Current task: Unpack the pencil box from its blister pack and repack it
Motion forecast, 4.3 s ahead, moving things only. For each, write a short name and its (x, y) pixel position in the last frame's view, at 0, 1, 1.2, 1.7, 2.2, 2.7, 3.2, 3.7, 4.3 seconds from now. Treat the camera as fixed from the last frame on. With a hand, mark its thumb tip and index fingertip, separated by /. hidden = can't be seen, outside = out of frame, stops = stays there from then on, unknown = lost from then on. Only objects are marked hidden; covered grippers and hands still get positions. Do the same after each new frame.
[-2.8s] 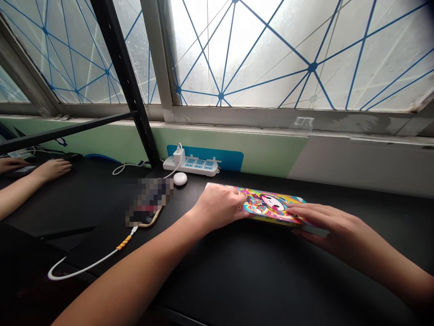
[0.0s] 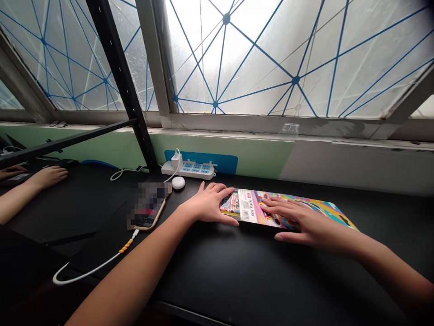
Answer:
green cartoon pencil box: (231, 205) (233, 198) (235, 198) (228, 193) (231, 191) (237, 196) stops
colorful printed backing card: (292, 213) (306, 210) (312, 212) (330, 209) (259, 257) (244, 234) (243, 234) (235, 231) (232, 230)
clear plastic blister tray: (229, 210) (233, 200) (234, 200) (228, 196) (235, 193) (241, 198) stops
left hand: (239, 227)/(236, 190) (244, 218)/(241, 190) (250, 213)/(241, 191) (232, 196)/(229, 184) (233, 192)/(233, 188) (241, 215)/(239, 194) (229, 210)/(238, 196) (234, 201)/(238, 195) (235, 203)/(239, 194)
right hand: (278, 237)/(261, 207) (269, 224)/(259, 206) (276, 218)/(264, 207) (299, 207)/(277, 196) (227, 281)/(206, 258) (210, 243)/(206, 226) (215, 239)/(209, 222) (224, 230)/(219, 232) (251, 206)/(250, 191)

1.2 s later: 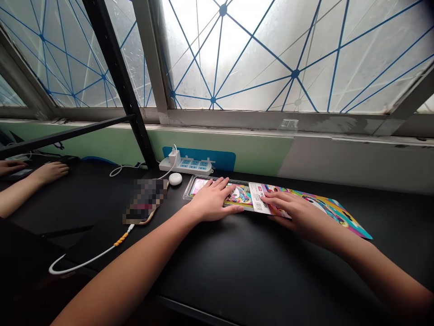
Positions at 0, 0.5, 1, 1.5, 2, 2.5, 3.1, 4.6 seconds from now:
green cartoon pencil box: (231, 194) (224, 189) (227, 187) (232, 192) (233, 194) (233, 193) (234, 194) (254, 241)
colorful printed backing card: (305, 207) (325, 204) (246, 250) (234, 227) (234, 227) (223, 224) (220, 223) (220, 223)
left hand: (244, 209)/(237, 187) (228, 192)/(225, 180) (229, 188)/(229, 184) (236, 210)/(235, 190) (224, 206)/(233, 191) (229, 196)/(234, 191) (230, 198)/(235, 190) (217, 245)/(225, 228)
right hand: (271, 214)/(260, 203) (294, 203)/(273, 192) (219, 275)/(199, 252) (204, 238)/(201, 221) (209, 234)/(204, 217) (217, 225)/(213, 226) (247, 202)/(247, 187) (305, 270)/(293, 263)

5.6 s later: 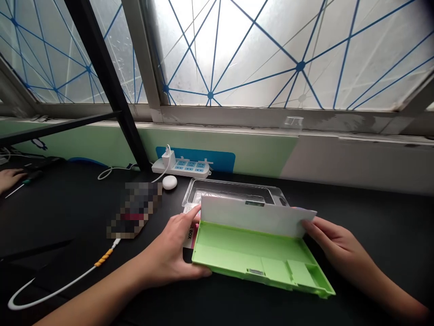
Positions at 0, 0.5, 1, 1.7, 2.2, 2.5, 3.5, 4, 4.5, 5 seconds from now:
green cartoon pencil box: (258, 252) (254, 242) (256, 248) (249, 243) (243, 241) (247, 245) (250, 246) (254, 228) (235, 196) (233, 198)
colorful printed backing card: (191, 231) (191, 231) (191, 231) (191, 231) (191, 231) (191, 231) (191, 231) (191, 231) (191, 231) (237, 236)
clear plastic blister tray: (235, 191) (235, 191) (235, 191) (235, 191) (235, 191) (235, 191) (235, 191) (235, 191) (235, 191) (237, 201)
left hand: (204, 271)/(202, 207) (205, 251)/(202, 220) (209, 251)/(207, 242) (208, 268)/(203, 212) (207, 263)/(201, 203) (200, 256)/(208, 219) (186, 252)/(202, 210) (208, 242)/(193, 184) (216, 205)/(206, 182) (225, 221)/(221, 192)
right hand: (303, 223)/(292, 229) (334, 294)/(289, 236) (300, 241)/(297, 254) (265, 241)/(260, 231) (241, 224)/(240, 226) (262, 258)/(256, 254) (313, 263)/(297, 232) (302, 254)/(298, 214) (264, 214)/(258, 198) (248, 268)/(232, 239)

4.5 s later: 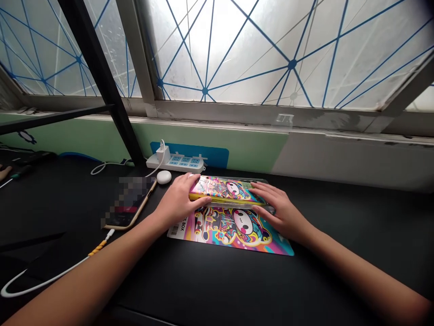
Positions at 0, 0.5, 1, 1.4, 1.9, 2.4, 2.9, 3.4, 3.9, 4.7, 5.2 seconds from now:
green cartoon pencil box: (227, 190) (225, 192) (214, 192) (212, 188) (212, 198) (213, 202) (213, 201) (219, 206) (230, 213) hidden hidden
colorful printed backing card: (229, 227) (223, 226) (230, 244) (243, 255) (287, 240) (291, 229) (310, 228) (294, 231) (303, 234) (239, 220) (251, 220)
clear plastic blister tray: (231, 197) (227, 193) (215, 195) (216, 191) (216, 200) (218, 205) (220, 205) (220, 209) (223, 217) hidden hidden
left hand: (208, 198)/(199, 177) (217, 213)/(214, 186) (212, 198)/(203, 185) (212, 196)/(205, 181) (209, 196)/(203, 194) (208, 199)/(204, 192) (209, 199)/(204, 193) (216, 203)/(213, 196) (196, 177)/(202, 177) unknown
right hand: (254, 207)/(249, 192) (237, 256)/(222, 230) (238, 253)/(232, 234) (237, 232)/(245, 223) (271, 216)/(284, 221) (267, 204)/(275, 213) (282, 206)/(297, 215) (270, 204)/(282, 215) (277, 208)/(285, 216) (217, 202)/(220, 193) (287, 206)/(282, 206)

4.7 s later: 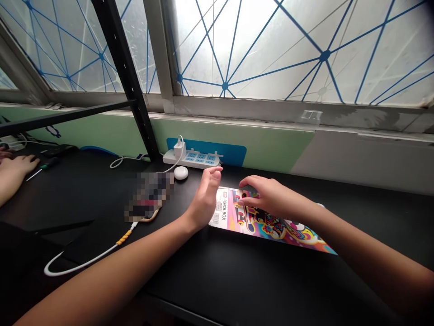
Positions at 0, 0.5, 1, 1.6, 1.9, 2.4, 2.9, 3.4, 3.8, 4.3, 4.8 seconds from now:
green cartoon pencil box: hidden hidden hidden (257, 200) (253, 202) (254, 201) (268, 199) (264, 202) (259, 203) (253, 204) (248, 205)
colorful printed backing card: (271, 219) (277, 221) (277, 217) (260, 213) (254, 221) (259, 223) (274, 185) (272, 195) (271, 206) (283, 212) (328, 223)
clear plastic blister tray: hidden hidden hidden (258, 199) (254, 202) (257, 202) (270, 200) (271, 205) (261, 205) (251, 206) (243, 206)
right hand: (239, 200)/(240, 191) (314, 208)/(305, 207) (313, 212)/(312, 207) (306, 228)/(319, 228) (297, 229)/(294, 218) (303, 206)/(298, 194) (314, 204)/(301, 192) (309, 219)/(310, 204) (307, 233)/(293, 208) (259, 237)/(252, 202) (287, 240)/(275, 207)

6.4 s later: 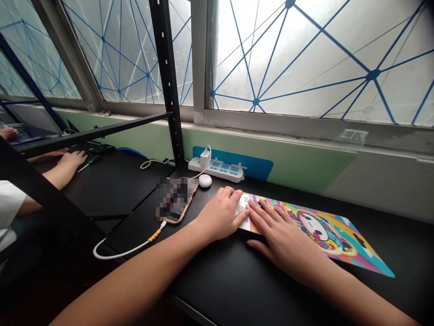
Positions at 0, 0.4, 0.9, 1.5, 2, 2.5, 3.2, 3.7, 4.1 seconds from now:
green cartoon pencil box: hidden hidden (274, 196) (282, 226) (271, 222) (280, 219) hidden hidden (250, 214)
colorful printed backing card: (309, 227) (281, 219) (296, 223) (290, 247) (273, 244) (290, 213) (280, 219) (305, 230) (341, 242)
clear plastic blister tray: hidden hidden (276, 195) (284, 225) (273, 223) (283, 220) hidden hidden (246, 216)
left hand: (247, 211)/(245, 198) (240, 208)/(237, 187) (237, 194)/(236, 186) (234, 235)/(224, 228) (242, 234)/(251, 199) (256, 224)/(256, 192) (237, 201)/(235, 190) (243, 206)/(240, 198) (224, 197)/(227, 194)
right hand: (249, 239)/(243, 209) (269, 213)/(272, 199) (282, 217)/(293, 208) (294, 241)/(285, 243) (287, 238)/(285, 214) (304, 233)/(306, 221) (286, 244)/(280, 218) (266, 249)/(257, 218) (292, 249)/(285, 223)

